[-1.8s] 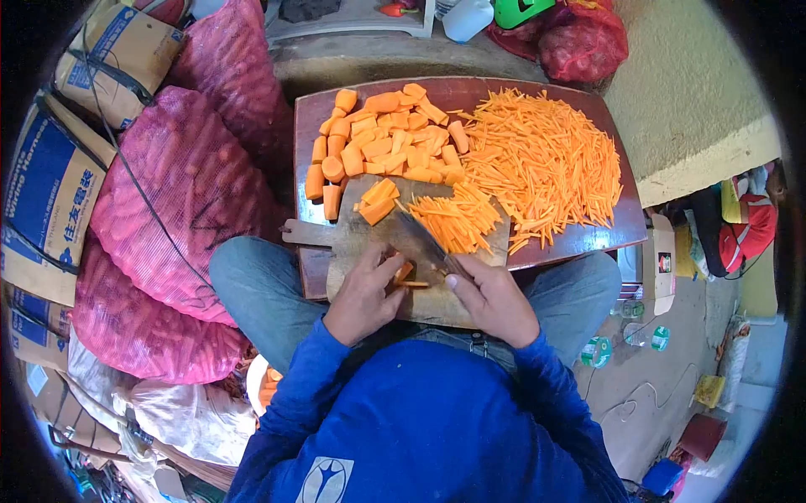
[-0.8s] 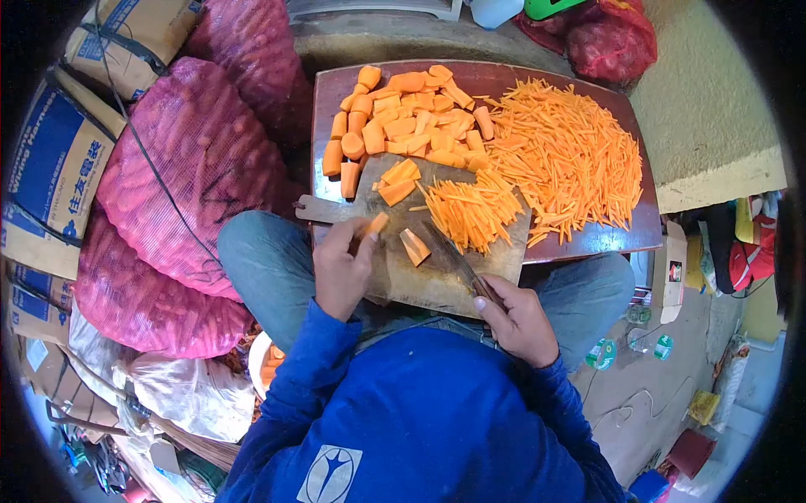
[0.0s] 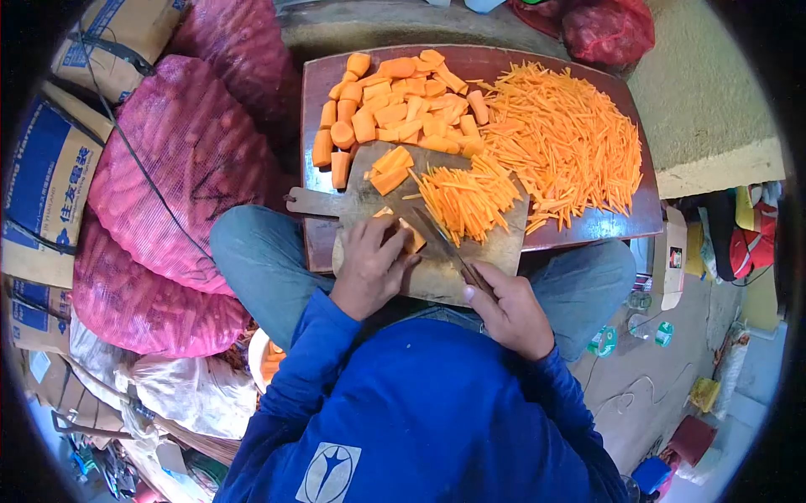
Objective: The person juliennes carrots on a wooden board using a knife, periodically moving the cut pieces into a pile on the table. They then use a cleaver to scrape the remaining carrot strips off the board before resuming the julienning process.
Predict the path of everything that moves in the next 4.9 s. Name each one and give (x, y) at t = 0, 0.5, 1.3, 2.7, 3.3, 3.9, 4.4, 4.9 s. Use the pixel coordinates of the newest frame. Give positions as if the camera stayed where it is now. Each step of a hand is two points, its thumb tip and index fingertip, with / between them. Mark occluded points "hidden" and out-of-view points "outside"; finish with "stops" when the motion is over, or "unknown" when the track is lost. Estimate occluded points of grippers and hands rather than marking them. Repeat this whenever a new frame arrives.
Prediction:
cleaver knife with wooden handle: (447, 248) (446, 253) (431, 247) (423, 251) (425, 254) (453, 239) (433, 255) (421, 244)
narrow carrot slice: (383, 214) (383, 214) (383, 214) (383, 214) (383, 214) (394, 224) (409, 228) (408, 227)
left hand: (410, 258)/(409, 236) (421, 263)/(427, 241) (416, 264)/(425, 239) (406, 265)/(413, 243) (405, 261)/(411, 242) (393, 243)/(389, 222) (415, 258)/(418, 243) (408, 259)/(414, 237)
right hand: (467, 291)/(467, 271) (467, 302)/(467, 275) (448, 296)/(450, 268) (440, 297)/(444, 275) (447, 303)/(450, 281) (471, 281)/(472, 258) (451, 298)/(453, 276) (438, 290)/(446, 267)

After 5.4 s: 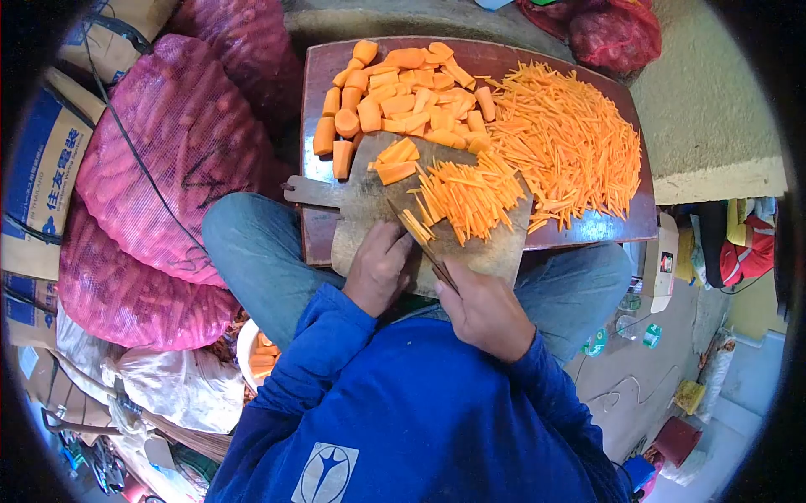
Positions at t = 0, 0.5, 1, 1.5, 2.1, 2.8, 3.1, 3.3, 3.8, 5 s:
cleaver knife with wooden handle: (422, 243) (421, 246) (428, 240) (415, 238) (430, 257) (437, 270) (436, 268) (457, 246) (454, 252) (413, 230)
rectangular carrot slab: (397, 171) (397, 171) (397, 171) (397, 171) (397, 171) (399, 172) (398, 171) (402, 170) (414, 229) (397, 224)
left hand: (408, 256)/(418, 234) (406, 259)/(416, 236) (406, 257)/(412, 241) (408, 256)/(415, 240) (419, 251)/(409, 189) (404, 197)/(399, 157) (399, 189)/(397, 159) (393, 181)/(398, 162) (418, 257)/(422, 237) (401, 263)/(413, 231)
right hand: (443, 288)/(445, 270) (442, 288)/(445, 272) (446, 281)/(447, 262) (432, 276)/(437, 260) (452, 307)/(464, 289) (455, 320)/(468, 300) (454, 312)/(464, 291) (474, 296)/(479, 267) (471, 292)/(470, 273) (436, 272)/(441, 247)

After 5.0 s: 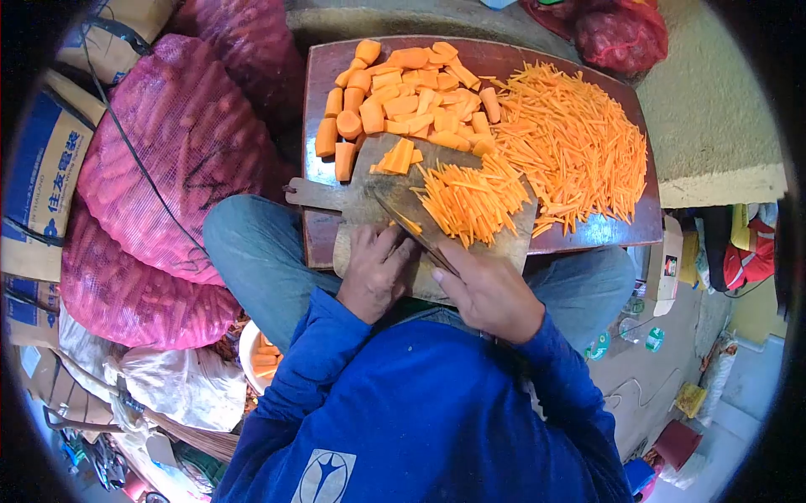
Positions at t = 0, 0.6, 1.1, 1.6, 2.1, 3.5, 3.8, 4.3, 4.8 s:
cleaver knife with wooden handle: (416, 235) (407, 239) (413, 245) (405, 238) (407, 246) (450, 251) (465, 254) (457, 249) (447, 256)
flat carrot slab: (401, 157) (401, 157) (401, 157) (401, 157) (401, 157) (402, 154) (407, 154) (408, 239) (421, 230)
left hand: (403, 267)/(416, 235) (403, 263)/(413, 240) (400, 258)/(404, 236) (400, 262)/(404, 242) (396, 260)/(400, 242) (406, 172)/(398, 147) (409, 166)/(409, 140) (402, 252)/(400, 228) (418, 262)/(429, 241)
right hand: (438, 278)/(444, 253) (432, 278)/(435, 253) (435, 286)/(436, 259) (426, 278)/(429, 258) (423, 285)/(431, 267) (467, 295)/(465, 272) (478, 295)/(478, 268) (472, 288)/(469, 270) (464, 300)/(465, 277)

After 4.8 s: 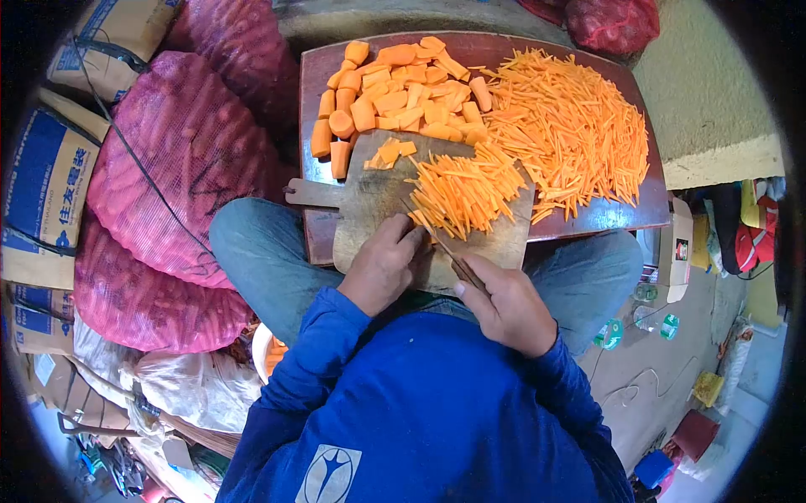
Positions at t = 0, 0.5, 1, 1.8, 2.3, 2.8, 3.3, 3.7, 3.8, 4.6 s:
cleaver knife with wooden handle: (441, 244) (421, 225) (417, 231) (415, 233) (417, 236) (417, 239) (419, 237) (422, 250) (440, 234) (453, 245)
small carrot slice: (407, 148) (407, 148) (407, 148) (407, 148) (407, 148) (407, 148) (407, 148) (407, 148) (407, 148) (416, 228)
left hand: (415, 253)/(425, 231) (415, 255)/(427, 231) (415, 256)/(426, 236) (408, 262)/(420, 234) (408, 261)/(418, 235) (409, 257)/(416, 240) (407, 258)/(412, 241) (379, 222)/(377, 211) (375, 206)/(372, 188) (417, 247)/(409, 226)
right hand: (460, 288)/(460, 264) (437, 273)/(444, 244) (432, 275)/(442, 252) (436, 280)/(442, 256) (434, 276)/(439, 256) (435, 282)/(438, 264) (439, 275)/(441, 258) (450, 289)/(451, 276) (463, 281)/(466, 269) (467, 284)/(467, 266)

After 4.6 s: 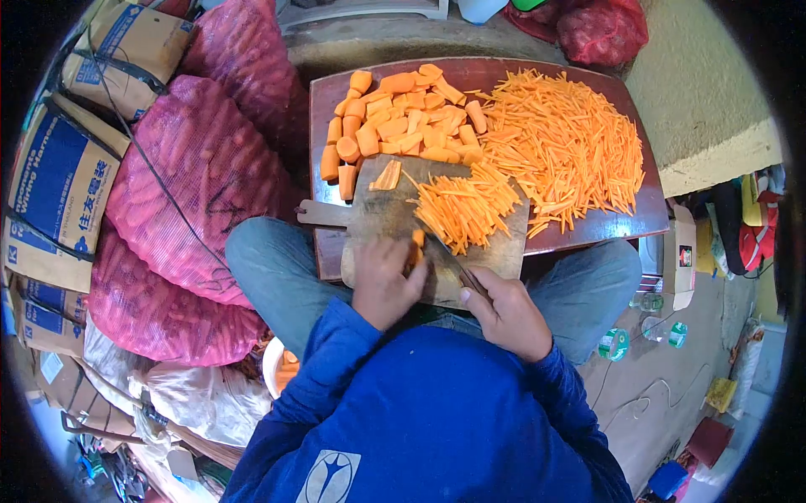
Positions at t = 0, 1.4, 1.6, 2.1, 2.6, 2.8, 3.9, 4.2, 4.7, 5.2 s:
cleaver knife with wooden handle: (450, 258) (424, 255) (422, 249) (424, 256) (411, 242) (415, 252) (452, 263) (432, 274) (432, 275) (423, 261)
tapered carrot slice: (388, 176) (388, 176) (388, 176) (388, 176) (388, 176) (388, 176) (388, 176) (388, 176) (391, 176) (359, 192)
left hand: (419, 262)/(411, 243) (411, 267)/(417, 250) (412, 266)/(418, 247) (412, 271)/(416, 252) (410, 271)/(414, 250) (410, 270)/(413, 252) (411, 253)/(412, 234) (383, 212)/(382, 198) (391, 189)/(388, 168) (355, 207)/(354, 188)
right hand: (464, 294)/(464, 278) (439, 292)/(443, 274) (438, 283)/(441, 265) (441, 295)/(441, 278) (431, 283)/(438, 269) (430, 288)/(435, 276) (464, 306)/(465, 286) (456, 308)/(454, 292) (455, 312)/(454, 296) (445, 298)/(447, 287)

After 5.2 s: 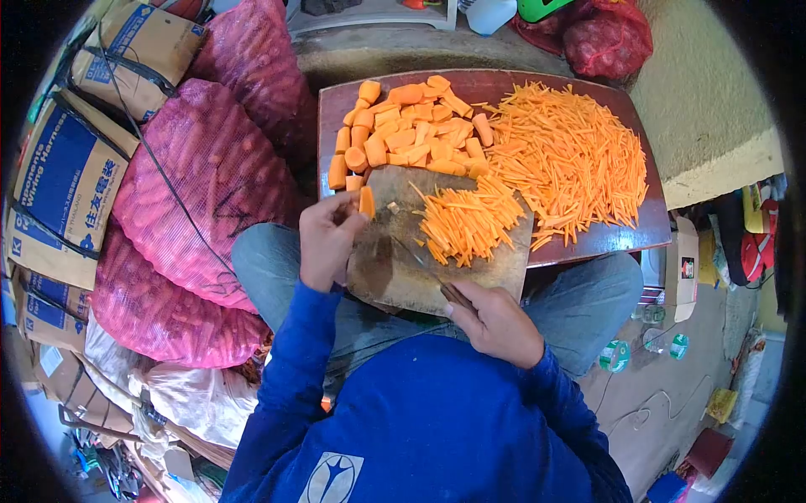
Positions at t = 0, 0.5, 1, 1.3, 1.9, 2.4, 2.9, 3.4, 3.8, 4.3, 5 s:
cleaver knife with wooden handle: (428, 272) (430, 238) (428, 261) (432, 278) (421, 267) (415, 261) (414, 263) (412, 268) (410, 266) (435, 257) (442, 247)
tapered carrot slice: (366, 202) (405, 258) (418, 260) (418, 259) (418, 259) (417, 259) (417, 263) (414, 265) (416, 267) (428, 262) hidden
left hand: (362, 217)/(362, 198) (402, 273)/(394, 240) (411, 276)/(413, 254) (409, 287)/(421, 262) (408, 284)/(418, 260) (410, 282)/(420, 260) (410, 282)/(415, 265) (408, 283)/(416, 264) (407, 285)/(412, 268) (411, 278)/(413, 264) (397, 227)/(398, 205)
right hand: (449, 308)/(451, 298) (434, 268)/(441, 264) (448, 303)/(445, 282) (448, 324)/(453, 302) (439, 306)/(443, 284) (431, 299)/(439, 280) (431, 304)/(441, 287) (427, 306)/(436, 288) (425, 304)/(434, 286) (453, 298)/(453, 286) (465, 285)/(473, 276)

